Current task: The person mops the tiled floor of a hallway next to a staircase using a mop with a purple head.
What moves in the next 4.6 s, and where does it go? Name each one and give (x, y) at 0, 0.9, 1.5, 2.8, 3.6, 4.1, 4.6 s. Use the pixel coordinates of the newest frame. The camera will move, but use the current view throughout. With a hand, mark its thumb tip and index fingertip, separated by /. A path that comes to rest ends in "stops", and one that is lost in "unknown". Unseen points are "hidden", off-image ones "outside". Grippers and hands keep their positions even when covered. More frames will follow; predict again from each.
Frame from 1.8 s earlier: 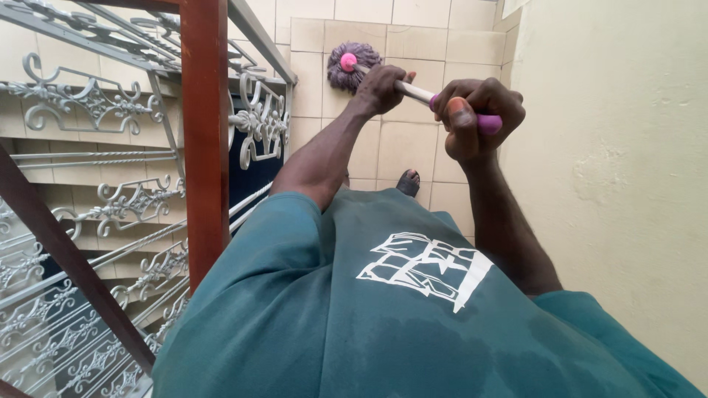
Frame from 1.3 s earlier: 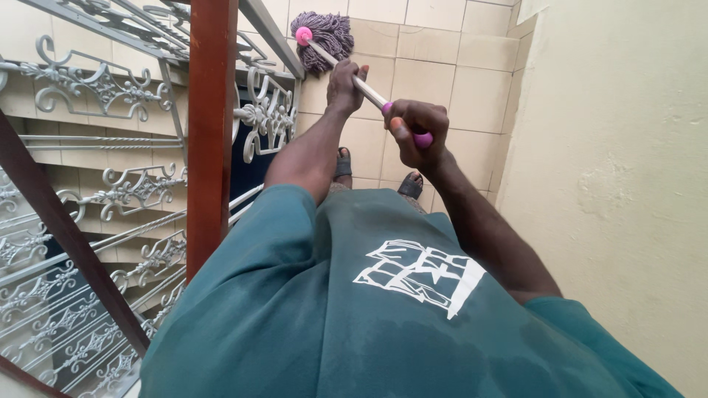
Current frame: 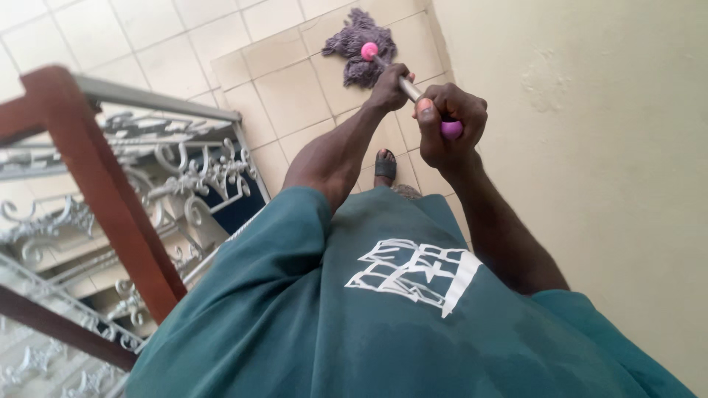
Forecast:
purple string mop: (406, 86) (431, 86) (404, 69) (412, 112) (425, 125) (381, 149) (330, 133)
left hand: (414, 74)/(407, 78) (420, 68)/(426, 69) (410, 55)/(402, 48) (401, 113)/(390, 120) (420, 123)/(411, 127) (371, 140)/(369, 145) (326, 110)/(330, 123)
right hand: (427, 98)/(435, 118) (464, 133)/(474, 152) (420, 105)/(428, 123) (509, 85)/(524, 106) (528, 109)/(544, 128) (457, 121)/(472, 132) (348, 136)/(375, 141)

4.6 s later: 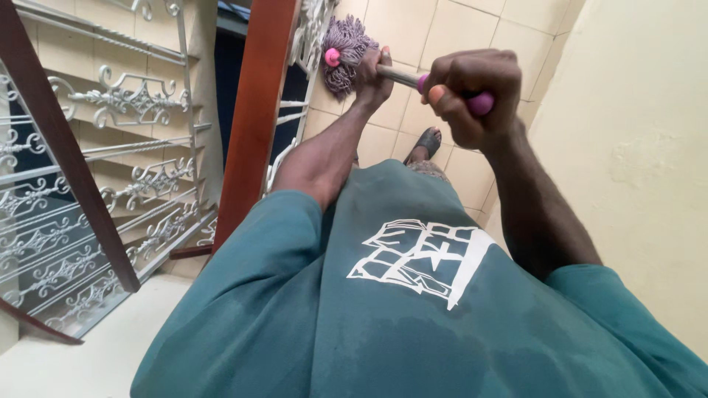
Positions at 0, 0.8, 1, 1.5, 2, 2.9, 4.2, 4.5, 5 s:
purple string mop: (391, 73) (404, 15) (402, 21) (421, 51) (446, 101) (447, 35) (450, 40) (462, 34) (493, 44)
left hand: (388, 48)/(383, 64) (410, 4)/(400, 17) (412, 11)/(401, 23) (414, 50)/(408, 46) (427, 95)/(422, 87) (443, 37)/(444, 38) (439, 53)/(432, 53) (448, 34)/(441, 35) (478, 42)/(464, 44)
right hand: (439, 85)/(460, 105) (435, 27)/(445, 53) (431, 28)/(453, 50) (484, 47)/(498, 69) (574, 84)/(548, 99) (491, 4)/(511, 30) outside outside/(547, 27) (605, 20)/(603, 60)

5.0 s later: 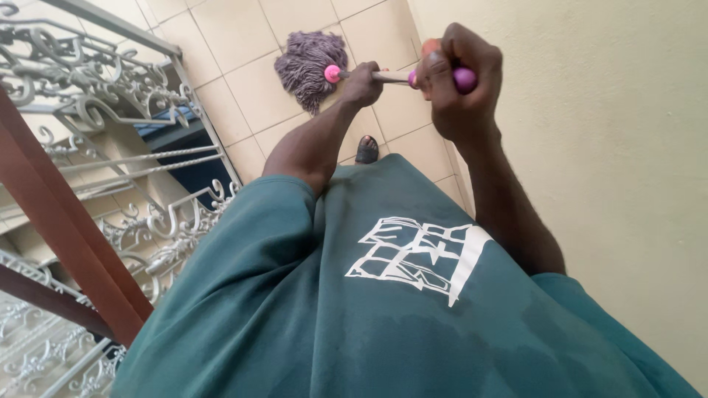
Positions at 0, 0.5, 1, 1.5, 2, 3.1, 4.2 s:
purple string mop: (387, 76) (402, 95) (393, 63) (411, 68) (399, 79) (393, 67) (392, 79)
left hand: (387, 71)/(377, 76) (405, 97)/(399, 101) (399, 51)/(390, 51) (419, 67)/(413, 67) (393, 80)/(399, 78) (398, 70)/(390, 53) (399, 85)/(393, 85)
right hand: (433, 46)/(450, 75) (430, 38)/(449, 73) (421, 41)/(433, 69) (441, 19)/(448, 54) (441, 12)/(451, 43) (425, 37)/(433, 58) (416, 19)/(440, 51)

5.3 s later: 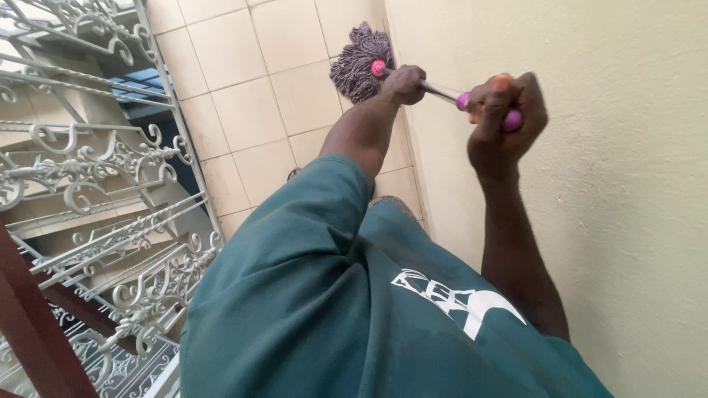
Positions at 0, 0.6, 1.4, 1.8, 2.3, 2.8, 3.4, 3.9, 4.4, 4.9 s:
purple string mop: (431, 88) (401, 102) (368, 139) (368, 154) (346, 177) (342, 169) (328, 138) (350, 148) (355, 170) (342, 186)
left hand: (421, 87)/(421, 88) (395, 105)/(388, 102) (385, 130)/(381, 133) (365, 143)/(362, 146) (345, 159)/(340, 165) (338, 150)/(339, 158) (333, 120)/(331, 127) (358, 138)/(352, 143) (358, 164)/(353, 164) (349, 175)/(346, 175)
right hand: (500, 79)/(494, 102) (511, 62)/(506, 88) (365, 145)/(396, 152) (427, 136)/(447, 147) (390, 173)/(419, 181) (380, 149)/(405, 159) (353, 145)/(377, 158) (393, 132)/(410, 154) (392, 145)/(410, 168) (334, 179)/(367, 187)

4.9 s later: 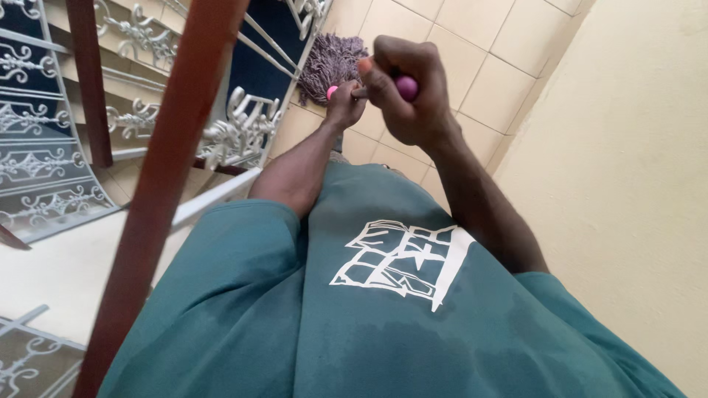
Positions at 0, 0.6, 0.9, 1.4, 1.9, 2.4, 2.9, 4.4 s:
purple string mop: (358, 93) (456, 52) (459, 70) (398, 57) (400, 50) (455, 48) (451, 62) (483, 32)
left hand: (365, 91)/(362, 90) (447, 50)/(443, 50) (450, 81)/(445, 78) (394, 55)/(388, 56) (402, 48)/(395, 56) (447, 45)/(444, 48) (450, 72)/(442, 70) (461, 47)/(455, 50)
right hand: (365, 61)/(397, 86) outside/(561, 32) (528, 11)/(532, 53) (469, 44)/(487, 77) (484, 10)/(493, 47) (555, 17)/(558, 63) (506, 26)/(514, 66) outside/(572, 0)

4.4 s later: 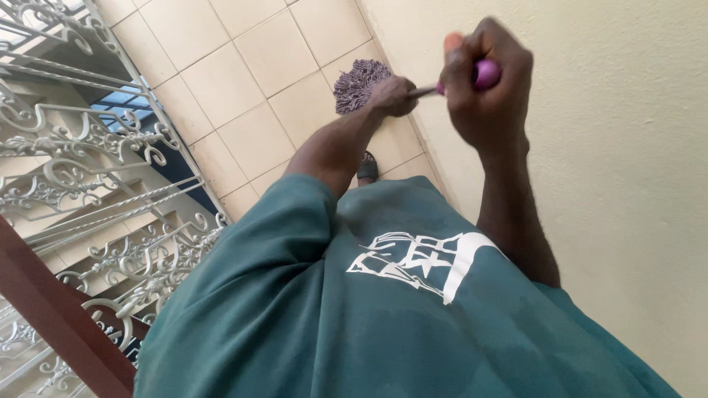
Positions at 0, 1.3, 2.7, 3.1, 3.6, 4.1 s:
purple string mop: (420, 92) (450, 73) (479, 84) (504, 100) (495, 61) (490, 77)
left hand: (415, 98)/(412, 102) (447, 87)/(441, 82) (466, 95)/(459, 92) (489, 115)/(479, 113) (468, 75)/(465, 76) (464, 89)/(462, 83)
right hand: (455, 39)/(463, 68) outside/(511, 18) (570, 20)/(556, 52) (621, 0)/(629, 8) outside/(612, 4) outside/(629, 28)

